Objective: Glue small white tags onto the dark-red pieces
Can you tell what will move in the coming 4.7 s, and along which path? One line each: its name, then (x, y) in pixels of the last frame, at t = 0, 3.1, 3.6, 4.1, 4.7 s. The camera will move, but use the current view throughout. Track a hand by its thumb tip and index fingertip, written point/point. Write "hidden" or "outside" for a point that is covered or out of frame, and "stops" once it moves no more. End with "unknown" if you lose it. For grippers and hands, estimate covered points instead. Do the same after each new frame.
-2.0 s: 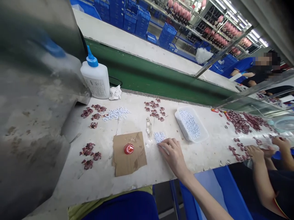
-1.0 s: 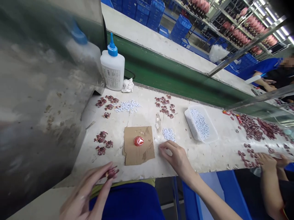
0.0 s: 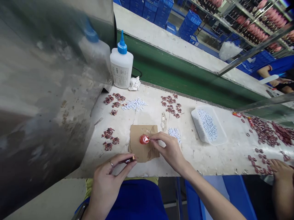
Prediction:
small dark-red piece: hidden hidden hidden (120, 169) (126, 159)
small white tag: hidden hidden hidden (174, 142) (168, 145)

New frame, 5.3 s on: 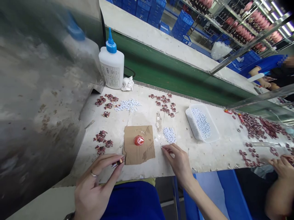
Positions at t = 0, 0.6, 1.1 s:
small dark-red piece: (118, 163) (122, 161) (124, 160)
small white tag: (162, 147) (144, 140) (143, 141)
left hand: (118, 166)/(119, 161) (121, 165)/(122, 159) (125, 163)/(126, 158)
right hand: (164, 148)/(162, 150) (148, 142)/(145, 142) (148, 142)/(145, 143)

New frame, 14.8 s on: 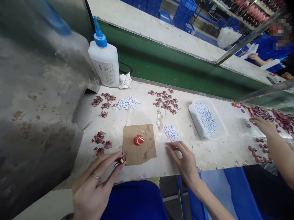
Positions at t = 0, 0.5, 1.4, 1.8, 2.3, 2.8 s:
small dark-red piece: (121, 161) (122, 160) (122, 161) (131, 171) (132, 170) (141, 172)
small white tag: (166, 145) (157, 143) (142, 141) (137, 168) (137, 170) (147, 170)
left hand: (119, 163)/(122, 155) (120, 163)/(124, 158) (121, 165)/(124, 161) (131, 173)/(133, 169) (133, 172)/(136, 167) (142, 174)/(145, 168)
right hand: (170, 148)/(167, 146) (161, 144)/(159, 146) (149, 143)/(143, 144) (141, 172)/(138, 173) (143, 172)/(136, 172) (152, 178)/(146, 167)

